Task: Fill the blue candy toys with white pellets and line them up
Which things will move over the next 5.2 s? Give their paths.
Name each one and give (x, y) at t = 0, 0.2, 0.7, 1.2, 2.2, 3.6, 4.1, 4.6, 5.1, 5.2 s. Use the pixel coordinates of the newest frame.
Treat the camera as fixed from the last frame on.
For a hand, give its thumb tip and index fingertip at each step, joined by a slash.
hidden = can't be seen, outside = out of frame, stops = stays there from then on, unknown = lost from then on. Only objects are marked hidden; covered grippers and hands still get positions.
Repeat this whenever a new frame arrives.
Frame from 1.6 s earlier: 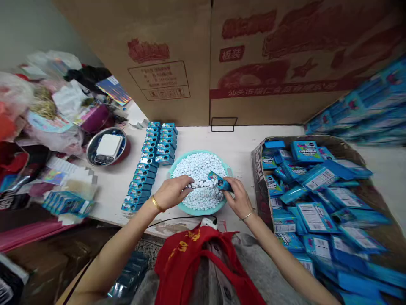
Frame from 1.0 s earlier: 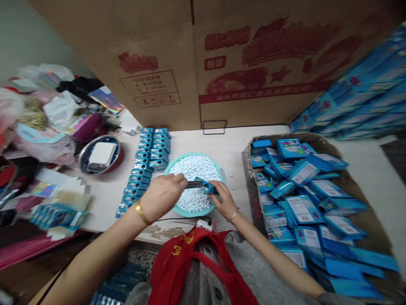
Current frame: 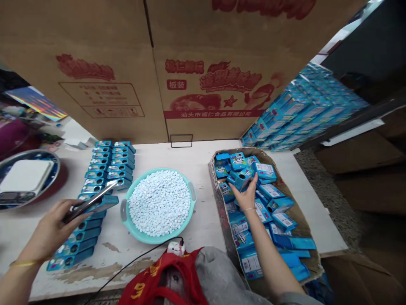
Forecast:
metal scoop: (94, 200) (87, 200) (119, 193) (125, 234) (154, 214) (164, 209) (164, 211) (150, 214) (160, 211) (159, 210)
blue candy toy box: (101, 204) (94, 208) (116, 193) stops
blue candy toy box: (244, 179) (225, 189) (184, 218) (190, 216) (186, 203) (189, 200) (177, 207) (186, 205) stops
left hand: (87, 212)/(85, 204) (90, 211)/(86, 205) (111, 206)/(114, 196) (117, 243)/(121, 237) (150, 223)/(153, 216) (157, 220)/(158, 213) (153, 218)/(155, 217) (143, 223)/(145, 220) (153, 220)/(154, 212) (151, 223)/(152, 215)
right hand: (229, 183)/(255, 172) (214, 199)/(227, 181) (183, 217)/(185, 207) (193, 204)/(190, 202) (189, 211)/(187, 200) (191, 207)/(190, 197) (182, 214)/(176, 203) (185, 209)/(186, 201) stops

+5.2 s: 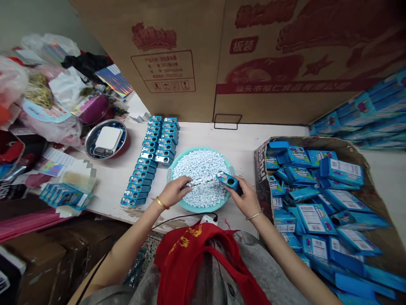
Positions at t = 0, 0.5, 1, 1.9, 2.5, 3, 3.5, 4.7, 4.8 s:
metal scoop: (200, 180) (209, 183) (193, 186) (206, 184) (221, 185) (154, 168) (159, 161) (197, 186) (198, 183)
blue candy toy box: (228, 181) (216, 185) (233, 178) (215, 184) (215, 191) (153, 177) (158, 168) stops
blue candy toy box: (303, 193) (303, 193) (303, 193) (303, 193) (303, 193) (299, 193) hidden (224, 179) (229, 179)
left hand: (192, 189)/(193, 183) (200, 186)/(201, 189) (191, 191)/(193, 189) (196, 187)/(197, 187) (207, 194)/(211, 184) (152, 180)/(151, 174) (153, 171)/(154, 165) (196, 190)/(197, 184) (194, 189)/(196, 183)
right hand: (228, 188)/(230, 178) (220, 192)/(217, 181) (231, 185)/(235, 175) (221, 191)/(216, 180) (214, 198)/(214, 185) (293, 194)/(293, 194) unknown

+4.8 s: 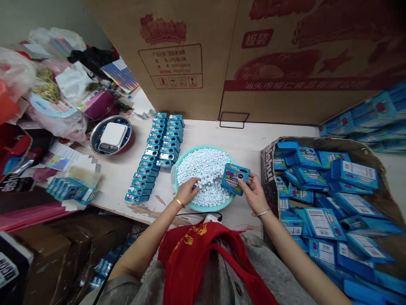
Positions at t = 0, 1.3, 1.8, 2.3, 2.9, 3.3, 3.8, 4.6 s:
metal scoop: (203, 181) (202, 175) (209, 176) (218, 178) (203, 180) (209, 179) (219, 179) (207, 180)
blue candy toy box: (235, 179) (238, 175) (235, 178) (225, 180) (240, 176) (234, 178) (225, 180) (243, 178)
left hand: (199, 188)/(201, 182) (198, 178)/(201, 176) (200, 181)/(201, 175) (207, 180)/(207, 181) (203, 185)/(204, 181) (201, 184)/(202, 179) (205, 180)/(204, 181) (202, 184)/(203, 179)
right hand: (240, 180)/(242, 174) (240, 185)/(243, 175) (238, 186)/(238, 176) (228, 189)/(227, 177) (241, 185)/(244, 175) (237, 187)/(237, 176) (229, 189)/(228, 178) (245, 187)/(247, 177)

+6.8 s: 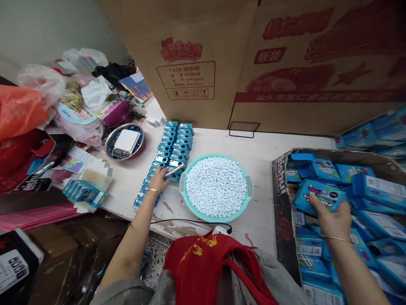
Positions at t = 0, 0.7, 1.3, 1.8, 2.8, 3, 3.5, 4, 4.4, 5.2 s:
metal scoop: (174, 170) (189, 179) (196, 199) (218, 191) (245, 206) (249, 208) (220, 190) (232, 191) (247, 196) (214, 182)
blue candy toy box: hidden (262, 190) (235, 184) (261, 193) (248, 200) (249, 200) (264, 194) (263, 194) (250, 194) (252, 192)
left hand: (168, 179)/(170, 171) (191, 190)/(187, 190) (191, 206)/(190, 201) (219, 197)/(220, 193) (235, 209)/(235, 203) (234, 208)/(233, 207) (219, 195)/(219, 192) (223, 198)/(223, 192) (234, 198)/(234, 197) (207, 189)/(207, 186)

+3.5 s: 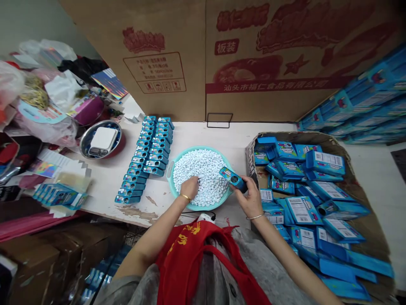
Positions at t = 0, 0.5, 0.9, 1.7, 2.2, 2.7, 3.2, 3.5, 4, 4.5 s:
metal scoop: (197, 180) (203, 177) (211, 179) (187, 171) (197, 178) (204, 177) (211, 175) (187, 177) (201, 177) (206, 177)
blue candy toy box: (232, 178) (231, 178) (219, 179) (222, 178) (236, 175) (221, 179) (219, 179) (229, 178) (235, 176) (217, 179)
left hand: (197, 184)/(197, 181) (195, 185)/(196, 179) (199, 182)/(200, 181) (180, 178)/(181, 176) (198, 182)/(199, 177) (196, 181)/(197, 176) (195, 176)/(196, 177) (181, 181)/(182, 179) (196, 183)/(196, 178) (198, 181)/(199, 177)
right hand: (235, 187)/(237, 178) (236, 187)/(235, 177) (227, 189)/(224, 177) (229, 187)/(227, 176) (236, 184)/(241, 174) (228, 187)/(225, 176) (226, 187)/(223, 176) (233, 184)/(233, 174) (236, 183)/(239, 174) (226, 187)/(223, 176)

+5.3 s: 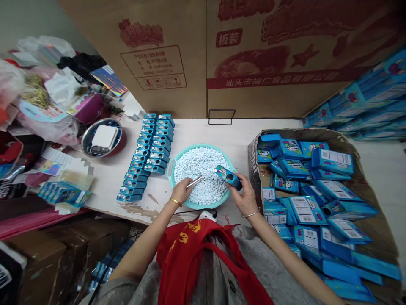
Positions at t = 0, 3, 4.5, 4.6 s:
metal scoop: (195, 181) (197, 185) (185, 184) (189, 183)
blue candy toy box: (228, 176) (149, 177) stops
left hand: (193, 186)/(193, 183) (197, 189)/(198, 186) (179, 188)/(181, 187) (187, 189)/(188, 187)

